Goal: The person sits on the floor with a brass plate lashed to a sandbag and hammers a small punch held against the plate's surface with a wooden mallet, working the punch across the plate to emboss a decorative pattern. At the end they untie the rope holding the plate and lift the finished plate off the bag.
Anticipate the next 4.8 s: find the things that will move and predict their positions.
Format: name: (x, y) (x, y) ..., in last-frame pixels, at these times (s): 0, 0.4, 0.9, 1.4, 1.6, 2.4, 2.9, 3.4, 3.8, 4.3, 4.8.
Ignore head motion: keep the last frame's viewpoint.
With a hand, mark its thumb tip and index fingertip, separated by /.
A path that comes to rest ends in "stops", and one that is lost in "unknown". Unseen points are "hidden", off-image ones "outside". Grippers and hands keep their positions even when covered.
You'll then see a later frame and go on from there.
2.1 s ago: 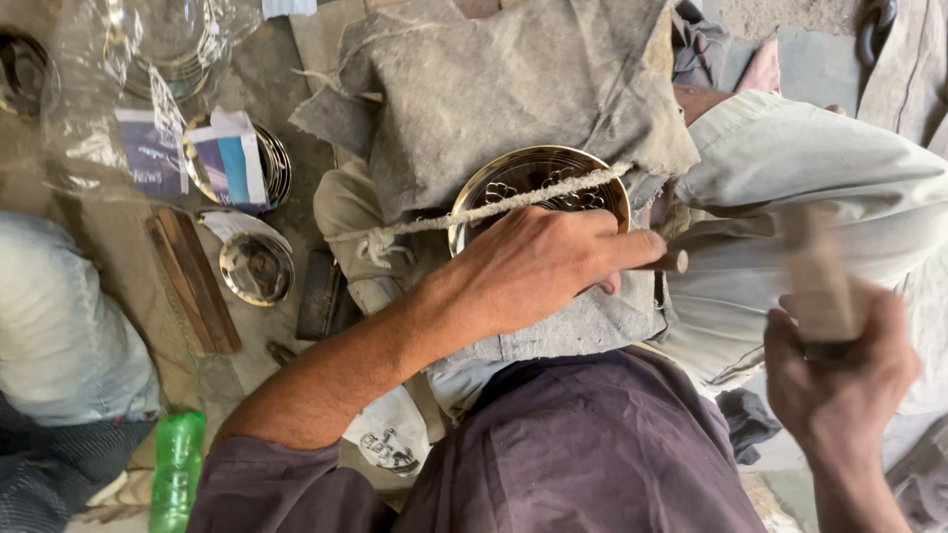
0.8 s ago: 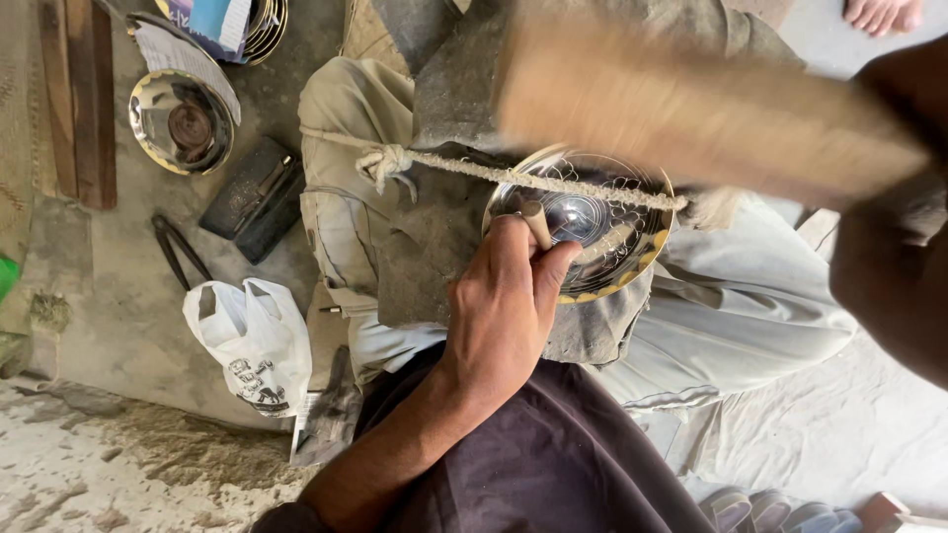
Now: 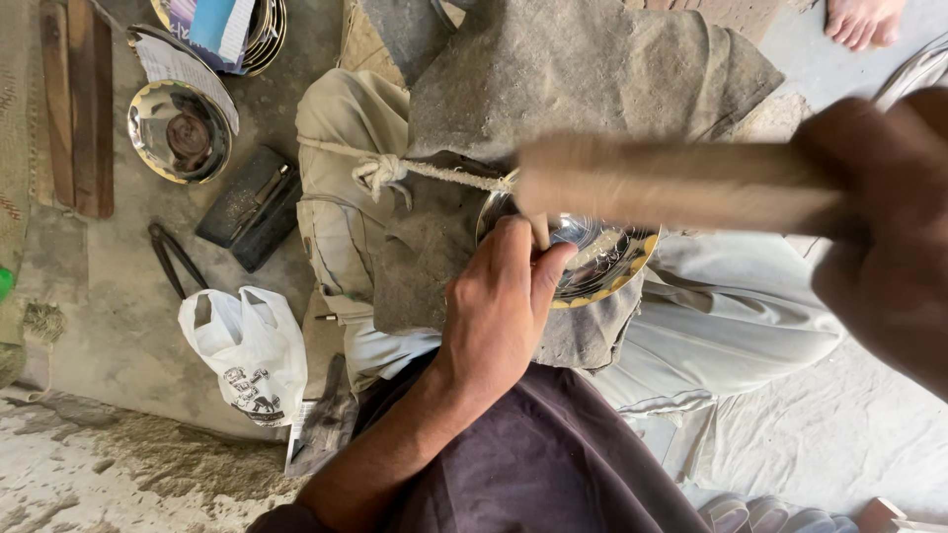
wooden mallet: (718, 187) (737, 214) (738, 201) (767, 234) (784, 226) (813, 263) (732, 325) (837, 226) (692, 200) (757, 168) (745, 309)
small punch: (541, 234) (513, 229) (448, 184) (534, 227) (543, 227) (617, 235) (659, 278) (566, 219) (529, 238) (563, 226) (639, 272)
embossed brass plate: (570, 234) (570, 234) (551, 224) (566, 230) stops
left hand: (571, 253)/(537, 253) (551, 237)/(523, 231) (470, 215)/(447, 201) (558, 255)/(533, 206) (576, 249)/(544, 223) (605, 266)/(633, 225) (612, 269)/(653, 251) (581, 254)/(560, 209) (560, 253)/(527, 251) (581, 255)/(560, 222) (601, 285)/(616, 262)
right hand: (840, 203)/(807, 133) (824, 240)/(826, 184) (640, 279)/(656, 241) (686, 309)/(733, 264) (735, 312)/(784, 267) (801, 329)/(829, 277) (744, 361)/(783, 329) (795, 297)/(816, 264) (815, 206)/(814, 135) (832, 243)/(797, 191) (756, 361)/(782, 323)

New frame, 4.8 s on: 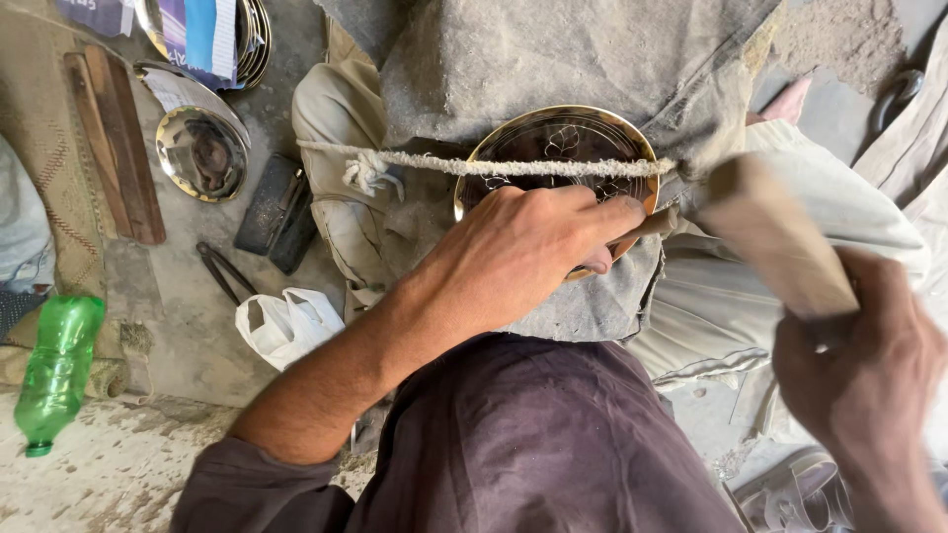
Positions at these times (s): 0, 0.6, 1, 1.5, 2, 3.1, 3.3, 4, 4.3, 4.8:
wooden mallet: (788, 252) (869, 272) (875, 150) (695, 147) (883, 114) (791, 106) (898, 160) (736, 327) (650, 368) (620, 407)
small punch: (646, 228) (582, 190) (589, 190) (525, 196) (604, 191) (570, 187) (627, 204) (611, 292) (400, 270) (383, 202)
embossed brass plate: (557, 190) (557, 190) (557, 190) (557, 190) (557, 190) (557, 190) (557, 190) (557, 190) (557, 190) (526, 229)
left hand: (605, 248)/(619, 220) (583, 227)/(574, 179) (576, 229)/(566, 193) (551, 219)/(521, 210) (594, 235)/(587, 187) (593, 224)/(569, 201) (611, 245)/(610, 204) (586, 300)/(599, 276) (439, 292)/(420, 272) (405, 225)/(381, 185)
right hand: (805, 311)/(834, 264) (786, 325)/(838, 310) (795, 254)/(797, 239) (821, 165)/(780, 97) (884, 249)/(885, 177) (889, 159)/(866, 88) (863, 255)/(874, 205) (709, 373)/(748, 355) (641, 377)/(678, 354) (605, 253)/(619, 247)

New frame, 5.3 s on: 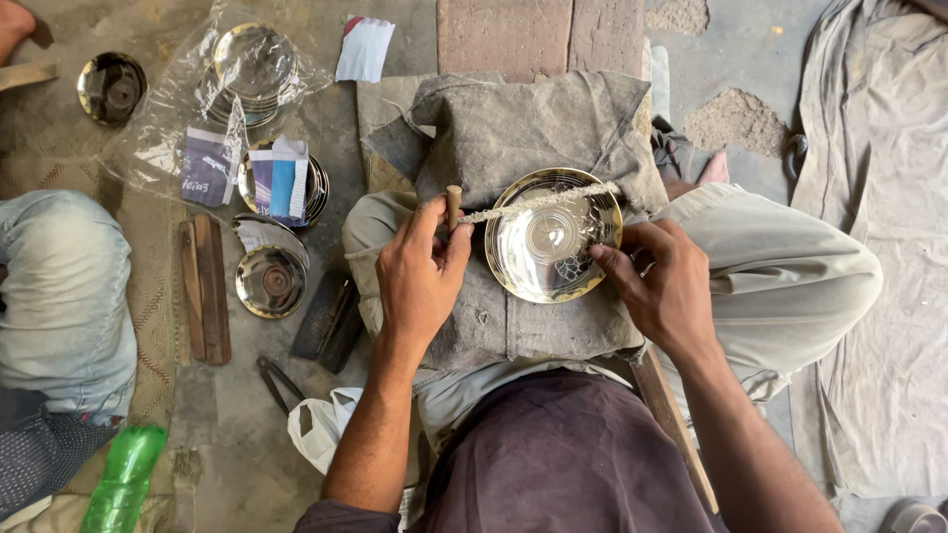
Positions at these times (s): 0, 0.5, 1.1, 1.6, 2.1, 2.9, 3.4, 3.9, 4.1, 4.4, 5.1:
wooden mallet: (671, 422) (671, 422) (759, 323) (680, 137) (702, 80) (643, 132) (637, 139) (623, 143) (602, 92) (634, 155) (792, 221)
small punch: (453, 209) (439, 221) (559, 190) (562, 193) (554, 194) (539, 205) (538, 216) (530, 221) (525, 222) (531, 228) (599, 189)
embossed brass plate: (552, 235) (564, 216) stops
left hand: (467, 226)/(450, 200) (468, 231)/(447, 213) (581, 204)/(557, 178) (581, 211)/(561, 186) (577, 209)/(553, 194) (566, 214)/(540, 215) (561, 222)/(539, 228) (556, 225)/(534, 230) (556, 225)/(534, 231) (558, 232)/(534, 234) (591, 220)/(592, 179)
right hand: (589, 254)/(617, 244) (669, 233)/(669, 244) (735, 352)/(777, 309) (747, 158)/(737, 122) (760, 147)/(749, 93) (746, 105)/(719, 72) (729, 107)/(702, 79) (712, 110)/(687, 99) (703, 104)/(683, 81) (731, 131)/(687, 107) (748, 279)/(781, 251)

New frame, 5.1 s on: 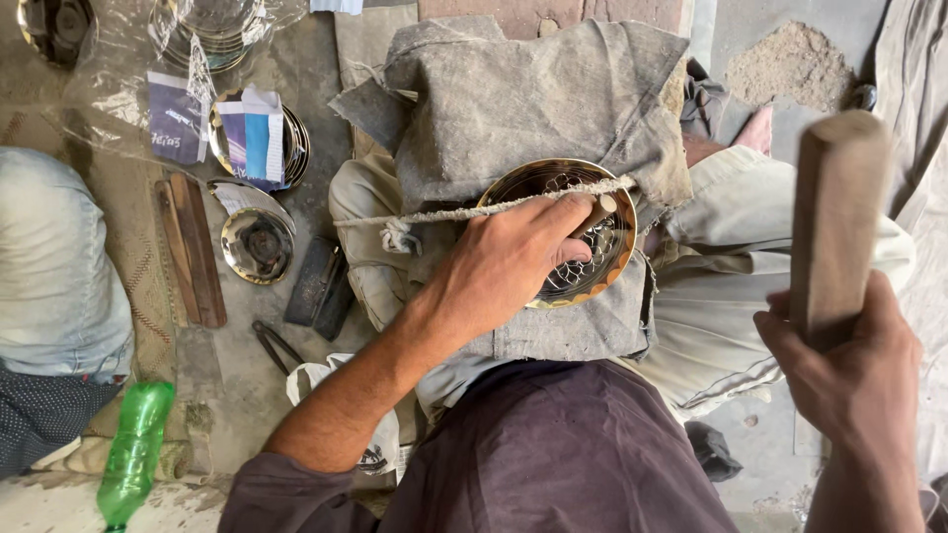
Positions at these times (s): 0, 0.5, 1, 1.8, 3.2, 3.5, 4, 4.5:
wooden mallet: (834, 244) (820, 242) (691, 307) (673, 357) (648, 153) (776, 82) (753, 258) (733, 215)
small punch: (595, 215) (599, 231) (601, 253) (589, 289) (506, 224) (540, 213) (630, 240) (587, 225)
left hand: (584, 250)/(587, 203) (584, 267)/(595, 223) (572, 278)/(584, 248) (557, 271)/(586, 265) (538, 238)/(509, 244) (564, 237)/(538, 221) (586, 246)/(614, 235) (550, 244)/(569, 219)
right hand: (767, 314)/(813, 283) (750, 317)/(800, 272) (692, 370)/(735, 342) (676, 399)/(710, 381) (767, 174)/(735, 125) (761, 175)/(738, 125) (777, 293)/(799, 261) (750, 265)/(790, 229)

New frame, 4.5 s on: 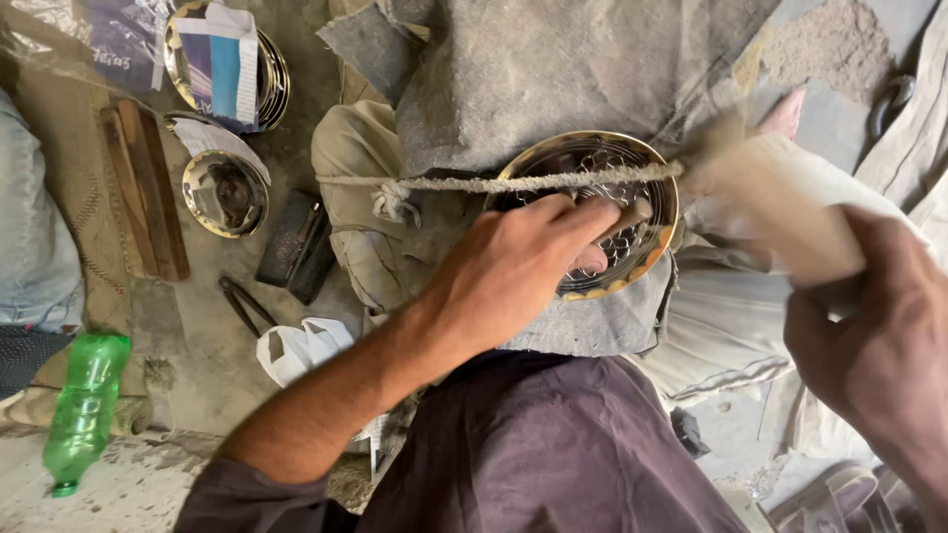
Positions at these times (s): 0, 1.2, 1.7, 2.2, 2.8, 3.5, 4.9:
wooden mallet: (785, 219) (765, 119) (852, 199) (757, 332) (852, 208) (735, 186) (733, 168)
small punch: (627, 219) (576, 199) (634, 216) (668, 295) (610, 214) (556, 230) (577, 211)
left hand: (580, 236)/(605, 209) (600, 233)/(574, 199) (617, 253)/(623, 207) (623, 277)/(652, 271) (605, 258)/(593, 213) (586, 241)/(553, 237) (589, 240)/(569, 199)
right hand: (796, 278)/(849, 242) (875, 172)/(846, 92) (855, 263)/(866, 206) (757, 343)/(789, 322) (823, 293)/(830, 273) (874, 202)/(824, 128) (848, 186)/(831, 116)

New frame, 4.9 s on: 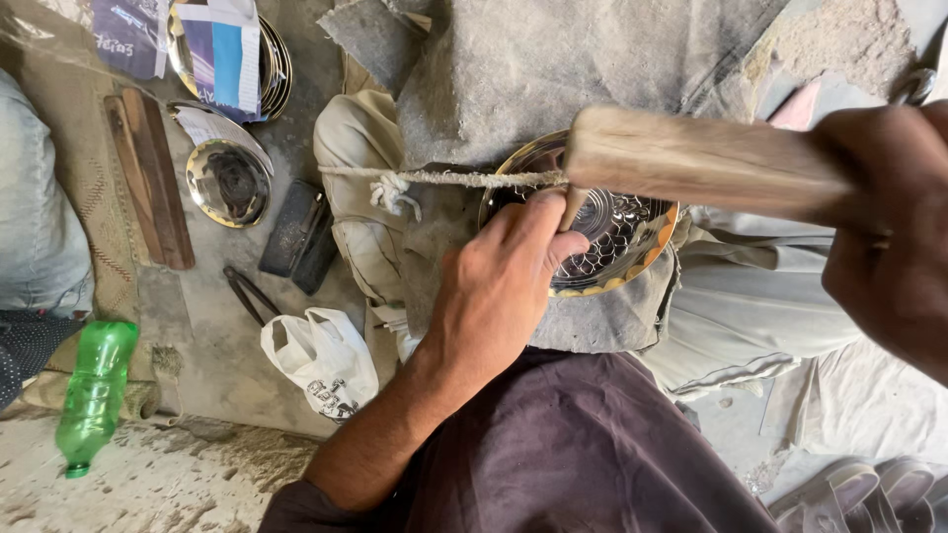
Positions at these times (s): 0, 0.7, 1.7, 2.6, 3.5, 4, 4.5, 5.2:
wooden mallet: (733, 167) (800, 304) (859, 204) (797, 183) (831, 154) (783, 146) (758, 328) (824, 174)
small punch: (570, 210) (650, 272) (620, 205) (584, 200) (531, 207) (597, 206) (661, 274) (535, 212)
left hand: (583, 240)/(562, 197) (602, 269)/(622, 260) (582, 235)/(595, 199) (574, 233)/(564, 200) (569, 229)/(540, 225) (605, 239)/(591, 201) (615, 281)/(641, 255) (571, 229)/(538, 225)
right hand: (852, 188)/(837, 115) (758, 338)/(806, 326) (791, 275)/(797, 255) (833, 249)/(835, 217) (860, 242)/(859, 204) (858, 200)/(850, 160) (775, 359)/(810, 349) (805, 257)/(846, 231)

